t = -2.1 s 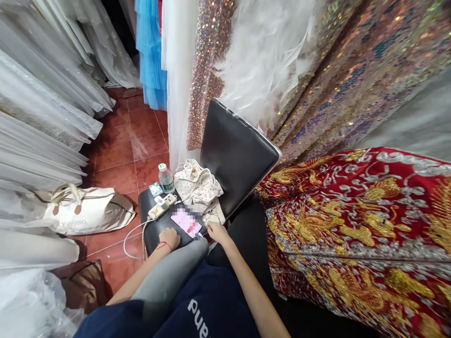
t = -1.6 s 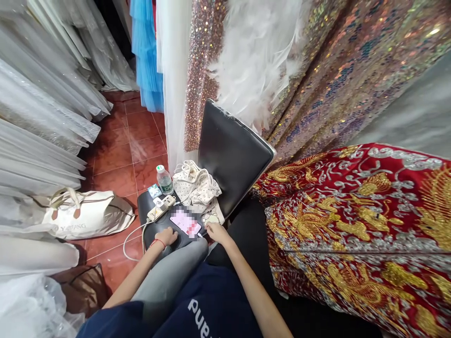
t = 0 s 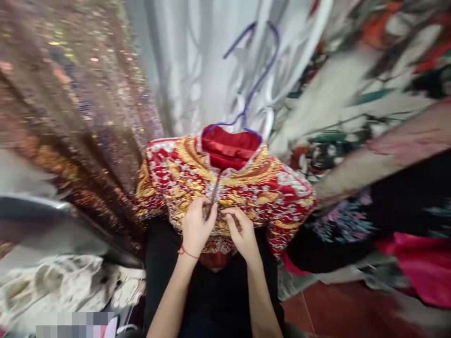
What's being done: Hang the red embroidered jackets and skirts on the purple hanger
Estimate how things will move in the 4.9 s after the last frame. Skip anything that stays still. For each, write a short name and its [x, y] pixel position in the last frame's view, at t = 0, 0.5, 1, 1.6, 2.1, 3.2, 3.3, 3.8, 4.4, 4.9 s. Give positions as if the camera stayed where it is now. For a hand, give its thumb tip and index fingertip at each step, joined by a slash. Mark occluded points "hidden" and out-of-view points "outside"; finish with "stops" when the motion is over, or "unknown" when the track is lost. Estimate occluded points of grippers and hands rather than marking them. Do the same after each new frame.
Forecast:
left hand: [214, 204]/[210, 202] [210, 176]/[213, 161] [208, 162]/[191, 148] [207, 162]/[193, 149] [207, 164]/[194, 150] [227, 160]/[194, 151] [227, 156]/[195, 149] [218, 168]/[191, 144] [228, 172]/[221, 191] [221, 171]/[215, 188]
right hand: [228, 215]/[221, 213] [233, 189]/[229, 184] [234, 179]/[233, 182] [223, 172]/[225, 179] [225, 176]/[224, 180] [229, 194]/[226, 182] [230, 191]/[226, 181] [228, 176]/[222, 182] [229, 189]/[224, 192] [223, 181]/[220, 189]

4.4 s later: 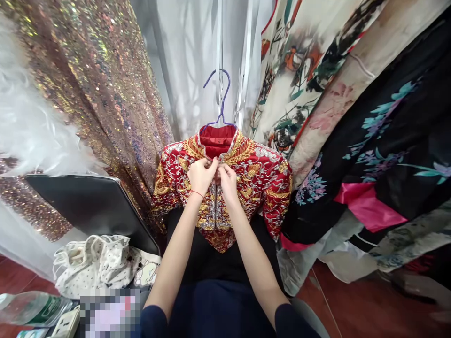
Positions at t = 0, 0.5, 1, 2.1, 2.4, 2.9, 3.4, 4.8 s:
red and gold embroidered jacket: [222, 183] [215, 173] [215, 168] [222, 174] [221, 178] [224, 182] [228, 186] [239, 192]
left hand: [216, 156]/[214, 171] [212, 157]/[209, 170] [211, 157]/[204, 170] [213, 160]/[209, 174] [202, 169]/[200, 180] [211, 189]/[209, 197] [171, 189]/[171, 198] [200, 144]/[197, 135]
right hand: [218, 167]/[215, 171] [214, 163]/[213, 170] [211, 163]/[212, 171] [214, 169]/[213, 174] [214, 179]/[214, 187] [207, 209]/[210, 207] [210, 225]/[213, 224] [237, 156]/[242, 151]

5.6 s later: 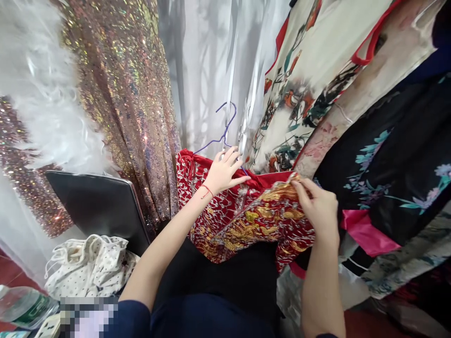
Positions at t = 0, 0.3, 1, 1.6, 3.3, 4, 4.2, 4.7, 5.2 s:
red and gold embroidered jacket: [264, 218] [261, 222] [253, 233] [200, 264] [173, 200] [97, 197] [92, 196] stops
red embroidered skirt: [204, 202] [204, 202] [204, 202] [204, 202] [204, 202] [204, 202] [204, 202] [225, 210] [234, 206]
left hand: [250, 175]/[243, 163] [251, 170]/[248, 159] [225, 227]/[230, 218] [167, 212]/[167, 202] [130, 162]/[131, 164] [42, 217]/[65, 204] [57, 212]/[73, 206] [200, 145]/[202, 146] [191, 170]/[199, 168]

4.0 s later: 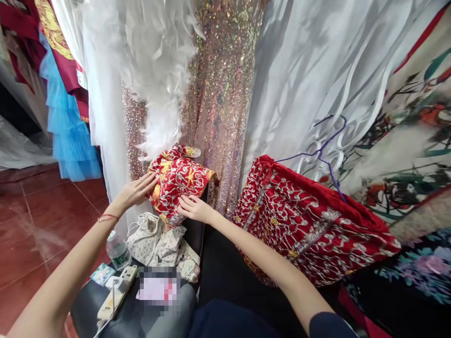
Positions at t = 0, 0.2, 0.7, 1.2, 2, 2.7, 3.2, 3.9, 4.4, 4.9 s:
red embroidered skirt: [307, 225] [307, 225] [305, 228] [329, 229] [319, 229] [324, 227] [328, 228] [326, 227] [328, 224] [340, 229]
left hand: [147, 189]/[158, 182] [158, 188]/[165, 185] [281, 153]/[279, 154] [275, 178]/[277, 176] [282, 183]/[279, 180] [276, 193]/[279, 180] [271, 196]/[280, 180] [280, 192]/[281, 178] [282, 186]/[284, 169] [289, 179]/[276, 186]
right hand: [182, 209]/[179, 212] [194, 220]/[190, 221] [290, 187]/[286, 189] [280, 197]/[278, 200] [340, 216]/[332, 215] [288, 196]/[285, 203] [294, 204]/[286, 209] [292, 203]/[293, 207] [281, 192]/[277, 194] [282, 190]/[278, 197]

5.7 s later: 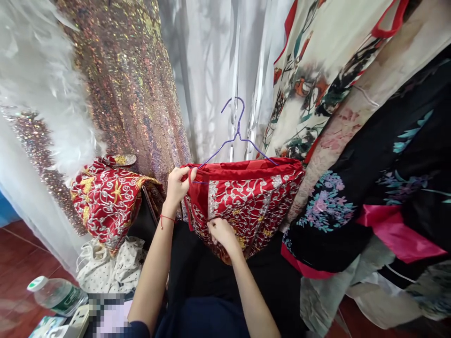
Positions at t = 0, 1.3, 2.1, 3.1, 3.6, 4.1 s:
red embroidered skirt: [245, 207] [237, 212] [226, 257] [214, 198] [208, 194] [173, 202]
left hand: [199, 169]/[187, 182] [194, 175]/[193, 176] [211, 271]/[209, 214] [201, 151]/[209, 144] [220, 238]/[204, 206] [191, 193]/[171, 165]
right hand: [210, 223]/[209, 234] [285, 192]/[285, 192] [261, 244]/[266, 251] [201, 213]/[238, 178] [205, 168]/[207, 160] [160, 174]/[161, 165]

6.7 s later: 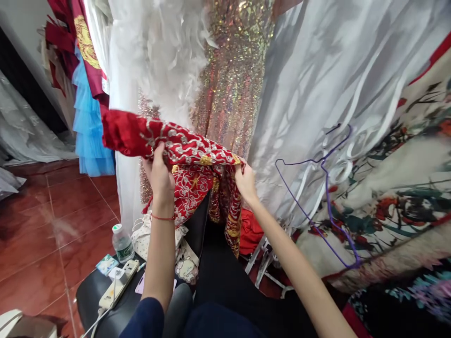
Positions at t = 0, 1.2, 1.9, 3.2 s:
red embroidered skirt: [201, 155] [291, 236] [309, 240] [291, 243]
left hand: [163, 143]/[159, 138] [306, 205]/[286, 209] [283, 230]/[261, 220] [255, 176]/[254, 174]
right hand: [236, 162]/[232, 157] [306, 223]/[301, 217] [339, 220]/[358, 209] [356, 277]/[354, 278]

